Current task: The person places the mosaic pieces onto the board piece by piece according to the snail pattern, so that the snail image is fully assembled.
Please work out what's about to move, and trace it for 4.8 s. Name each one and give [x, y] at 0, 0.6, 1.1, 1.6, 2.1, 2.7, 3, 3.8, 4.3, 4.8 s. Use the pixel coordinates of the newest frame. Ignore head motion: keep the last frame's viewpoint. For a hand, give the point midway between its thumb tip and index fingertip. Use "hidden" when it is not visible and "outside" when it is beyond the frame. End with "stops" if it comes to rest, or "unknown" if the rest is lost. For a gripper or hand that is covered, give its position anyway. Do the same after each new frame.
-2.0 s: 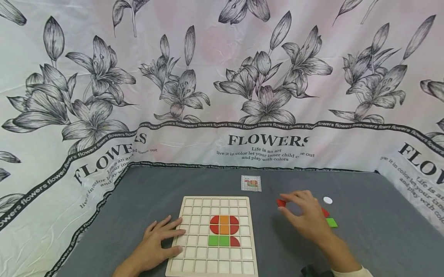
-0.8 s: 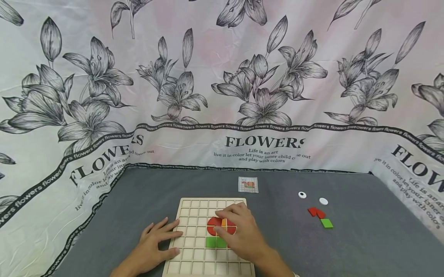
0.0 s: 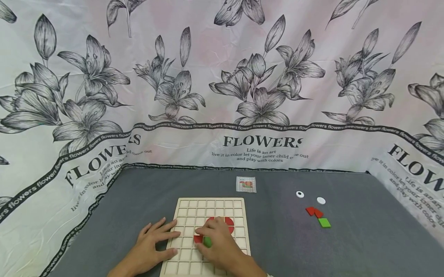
green square tile: [324, 222] [324, 222] [324, 222] [324, 222] [324, 222] [324, 222] [324, 222] [316, 214] [290, 207] [255, 207]
right hand: [199, 236] [200, 239] [199, 241] [213, 222] [262, 205] [306, 204] [317, 210] [316, 213] [291, 205] [256, 206]

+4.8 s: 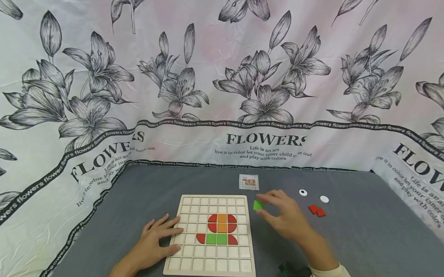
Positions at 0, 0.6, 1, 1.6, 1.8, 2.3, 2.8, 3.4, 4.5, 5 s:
green square tile: [258, 205] [219, 212] [204, 220] [201, 227] stops
right hand: [259, 204] [221, 210] [206, 218] [202, 223] [203, 223] [203, 223] [212, 214] [272, 190] [315, 201] [313, 208]

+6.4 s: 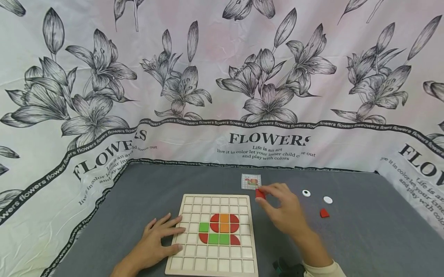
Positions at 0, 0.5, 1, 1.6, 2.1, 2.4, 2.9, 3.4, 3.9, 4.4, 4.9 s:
red quarter-circle tile: [260, 194] [225, 199] [208, 209] [204, 216] stops
right hand: [260, 194] [225, 200] [208, 209] [205, 215] [207, 214] [209, 207] [249, 191] [295, 188] [320, 194] [324, 206] [324, 212]

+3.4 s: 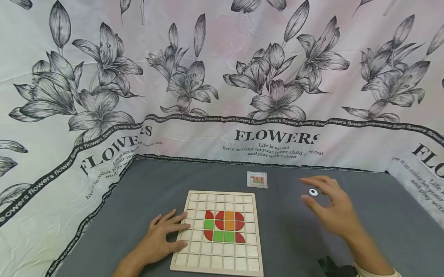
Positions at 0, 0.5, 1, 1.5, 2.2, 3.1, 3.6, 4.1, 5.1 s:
red quarter-circle tile: [332, 214] [332, 214] [331, 213] [330, 214] [322, 201] [269, 190] [234, 195] [211, 200] [200, 214]
right hand: [303, 188] [328, 194] [332, 206] [332, 213] [324, 200] [272, 191] [238, 194] [214, 199] [203, 211]

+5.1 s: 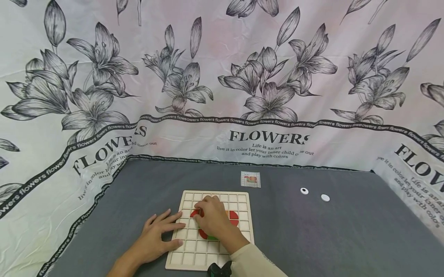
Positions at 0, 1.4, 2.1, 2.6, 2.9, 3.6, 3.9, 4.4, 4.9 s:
white eye disc with black pupil: [304, 191] [304, 191] [304, 190] [304, 190] [305, 192] [299, 185] [293, 183] [268, 184] [229, 189]
right hand: [198, 210] [266, 178] [303, 179] [305, 188] [306, 189] [300, 183] [294, 182] [268, 182] [229, 188]

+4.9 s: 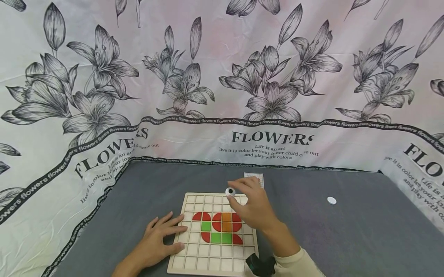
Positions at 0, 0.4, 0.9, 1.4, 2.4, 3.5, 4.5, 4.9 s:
white eye disc with black pupil: [230, 192] [211, 196] [209, 202] [207, 207] stops
right hand: [231, 190] [212, 194] [210, 199] [209, 202] [215, 191] [304, 184] [332, 199] [334, 199]

